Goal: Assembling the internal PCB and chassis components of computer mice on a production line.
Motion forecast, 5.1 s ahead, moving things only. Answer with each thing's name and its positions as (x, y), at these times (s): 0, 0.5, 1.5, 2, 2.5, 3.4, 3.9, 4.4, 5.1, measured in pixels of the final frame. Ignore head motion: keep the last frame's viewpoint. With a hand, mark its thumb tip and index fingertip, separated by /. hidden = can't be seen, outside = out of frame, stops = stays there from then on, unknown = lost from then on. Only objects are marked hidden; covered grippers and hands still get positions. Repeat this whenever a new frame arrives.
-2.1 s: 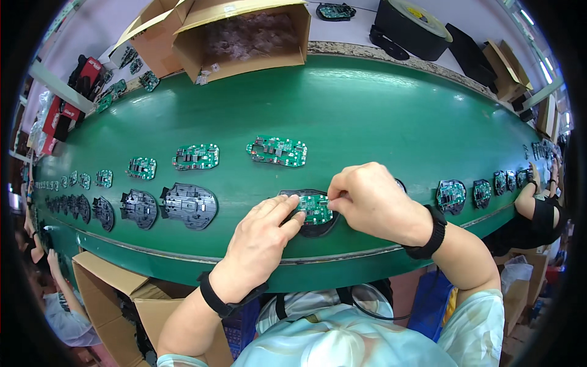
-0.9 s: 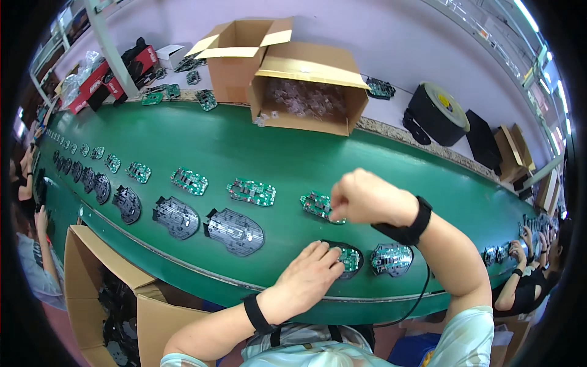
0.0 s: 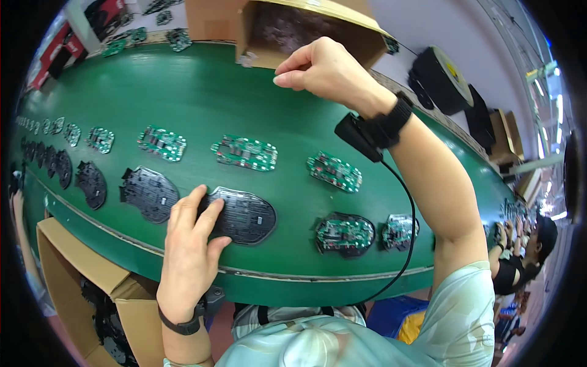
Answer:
black mouse base: (240, 216) (262, 228) (260, 229) (274, 234) (277, 236) (280, 232) (284, 225) (289, 226) (297, 227)
green circuit board: (335, 172) (335, 172) (335, 172) (352, 178) (327, 209) (277, 233) (284, 223) (289, 225) (297, 225)
small clear plastic lens: (277, 81) (305, 222) (267, 236) (276, 240) (281, 242) hidden hidden hidden hidden
left hand: (218, 243)/(217, 202) (236, 251)/(239, 215) (240, 258)/(241, 220) (246, 265)/(247, 220) (251, 271)/(252, 215) (259, 264)/(266, 208) (269, 251)/(280, 200) (288, 250)/(291, 209) (302, 247)/(305, 222)
right hand: (282, 80)/(285, 75) (318, 218)/(312, 214) (270, 240)/(274, 230) (361, 197)/(355, 165) (342, 233)/(339, 206) (300, 255)/(289, 235) (308, 246)/(300, 223) (315, 245)/(310, 225) (332, 249)/(327, 230)

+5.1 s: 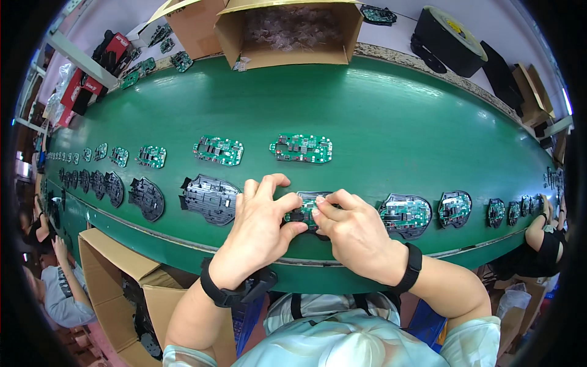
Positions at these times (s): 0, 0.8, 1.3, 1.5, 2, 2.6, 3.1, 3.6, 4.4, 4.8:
black mouse base: (309, 214) (332, 216) (335, 216) (337, 215) (340, 217) (367, 223) stops
black mouse base: (211, 199) (211, 199) (211, 199) (211, 199) (211, 199) (211, 199) (279, 215) (305, 222) (304, 217) (304, 217)
green circuit board: (306, 211) (332, 212) (334, 212) (336, 210) (341, 213) (367, 220) stops
small clear plastic lens: hidden hidden hidden hidden hidden hidden (233, 53) (235, 108) (249, 230) (248, 229)
left hand: (298, 228)/(298, 206) (311, 235)/(329, 218) (317, 237)/(341, 223) (321, 235)/(344, 221) (331, 238)/(342, 223) (340, 262)/(367, 233) (206, 214)/(200, 175) (226, 244)/(220, 209) (233, 254)/(227, 220) (233, 252)/(226, 215)
right hand: (326, 230)/(320, 211) (352, 214)/(349, 206) (357, 212)/(353, 207) (357, 212)/(355, 206) (362, 220)/(360, 206) (383, 210)/(377, 186) (243, 50)/(236, 49) (244, 101)/(246, 97) (256, 235)/(253, 231) (259, 235)/(252, 224)

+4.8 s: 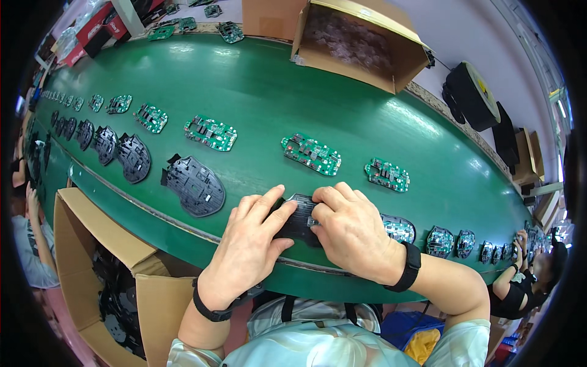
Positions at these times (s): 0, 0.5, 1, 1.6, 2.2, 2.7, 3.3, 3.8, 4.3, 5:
black mouse base: (304, 220) (316, 218) (335, 219) (333, 222) (338, 221) (344, 218) (353, 216) (365, 214) (369, 214) (380, 231)
green circuit board: (387, 174) (387, 174) (401, 173) (360, 204) (337, 219) (346, 216) (355, 214) (366, 212) (371, 212) (382, 230)
small clear plastic lens: (312, 222) (318, 219) (344, 219) (345, 223) hidden hidden hidden hidden hidden hidden
left hand: (284, 245)/(293, 203) (290, 248)/(310, 215) (319, 252)/(341, 219) (308, 251)/(321, 194) (313, 245)/(329, 191) (326, 241)/(343, 193) (344, 236)/(353, 199) (356, 228)/(364, 198) (360, 226)/(367, 203) (368, 242)/(385, 224)
right hand: (324, 229)/(318, 217) (398, 189)/(398, 156) (414, 191)/(410, 161) (382, 226)/(378, 200) (360, 241)/(353, 217) (367, 242)/(361, 215) (374, 238)/(370, 213) (383, 233)/(380, 212) (384, 235)/(383, 221) (386, 246)/(389, 239)

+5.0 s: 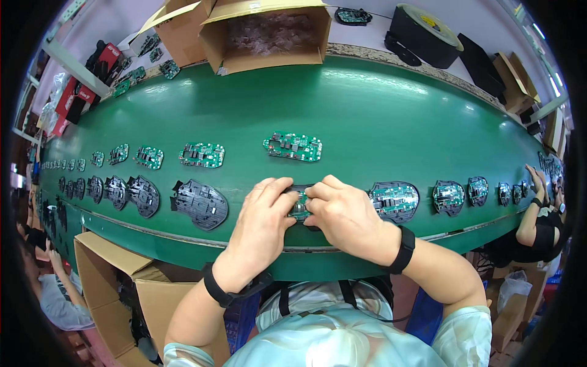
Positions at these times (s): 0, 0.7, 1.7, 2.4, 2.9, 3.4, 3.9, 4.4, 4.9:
black mouse base: (300, 206) (322, 197) (328, 197) (332, 197) (337, 197) (341, 201) (345, 206) stops
black mouse base: (200, 204) (200, 204) (200, 204) (200, 204) (200, 204) (200, 204) (239, 204) (245, 214) (257, 213)
green circuit board: (299, 205) (323, 193) (329, 193) (333, 192) (338, 193) (341, 197) (342, 204) stops
left hand: (288, 219)/(295, 197) (300, 216)/(316, 200) (313, 219)/(323, 204) (320, 219)/(331, 203) (323, 219)/(331, 206) (323, 228)/(337, 211) (257, 221)/(258, 190) (237, 237)/(233, 200) (246, 238)/(242, 199)
right hand: (312, 220)/(312, 213) (338, 197)/(318, 174) (343, 201)/(324, 173) (347, 193)/(332, 172) (354, 197)/(332, 173) (358, 200)/(336, 176) (280, 72)/(277, 68) (276, 62)/(275, 54) (259, 62)/(264, 59)

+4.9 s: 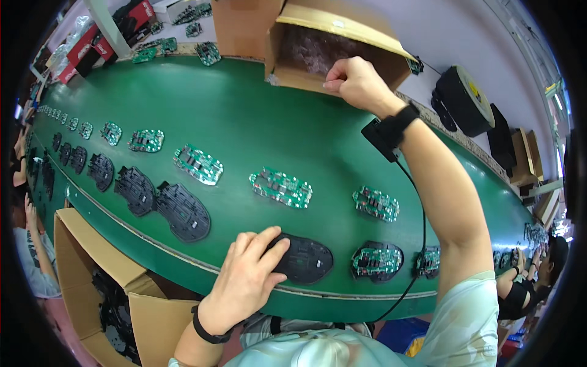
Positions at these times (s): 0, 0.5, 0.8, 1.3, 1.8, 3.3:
green circuit board: (376, 204) (376, 204) (376, 204) (376, 204) (373, 206) (303, 256)
small clear plastic lens: (326, 85) (301, 261) (297, 262) (301, 258) (307, 260) hidden
left hand: (278, 278)/(288, 242) (275, 274)/(286, 241) (277, 274)/(285, 243) (277, 277)/(288, 242) (280, 280)/(290, 240) (288, 279)/(302, 235)
right hand: (328, 90)/(333, 88) (307, 260)/(308, 254) (302, 263)/(300, 255) (329, 251)/(331, 239) (380, 222)/(377, 196) (317, 276)/(314, 257)

